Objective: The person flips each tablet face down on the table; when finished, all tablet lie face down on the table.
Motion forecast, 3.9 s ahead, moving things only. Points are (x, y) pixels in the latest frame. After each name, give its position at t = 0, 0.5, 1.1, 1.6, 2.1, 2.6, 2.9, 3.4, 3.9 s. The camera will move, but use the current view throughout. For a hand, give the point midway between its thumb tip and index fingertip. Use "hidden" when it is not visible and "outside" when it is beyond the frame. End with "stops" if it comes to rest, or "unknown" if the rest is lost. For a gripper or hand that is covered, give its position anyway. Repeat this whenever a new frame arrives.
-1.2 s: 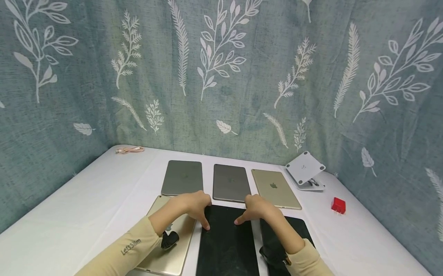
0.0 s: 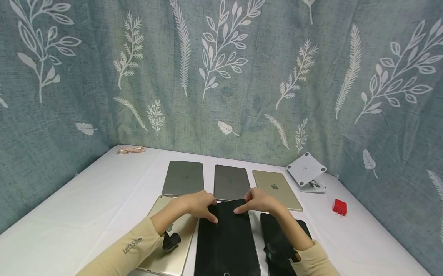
space gray tablet with black screen: (227, 238) (221, 252) (222, 245) (222, 245) (223, 238) (227, 233) (228, 232) (229, 231) (222, 231)
left hand: (220, 216) (217, 230) (215, 222) (216, 222) (219, 215) (223, 217) (226, 219) (232, 217) (232, 197)
right hand: (247, 206) (247, 223) (250, 218) (252, 218) (248, 202) (247, 187) (247, 187) (241, 186) (232, 190)

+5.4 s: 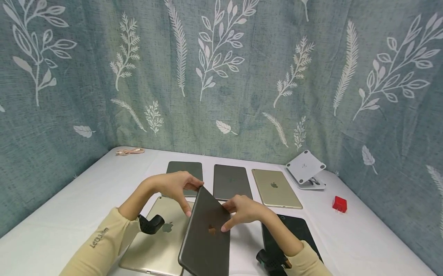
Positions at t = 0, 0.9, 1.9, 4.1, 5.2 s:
space gray tablet with black screen: (208, 234) (229, 247) (228, 243) (233, 246) (233, 246)
left hand: (206, 196) (223, 222) (227, 227) (266, 234) (261, 231)
right hand: (226, 215) (243, 221) (253, 213) unknown

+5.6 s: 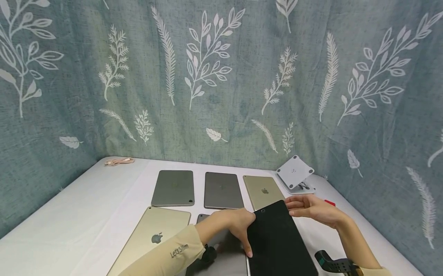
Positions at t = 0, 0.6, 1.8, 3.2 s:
space gray tablet with black screen: (279, 243) (287, 238) (258, 238) (282, 251)
left hand: (255, 237) (269, 238) (253, 197) (261, 231)
right hand: (290, 203) (291, 195) (264, 217) (293, 229)

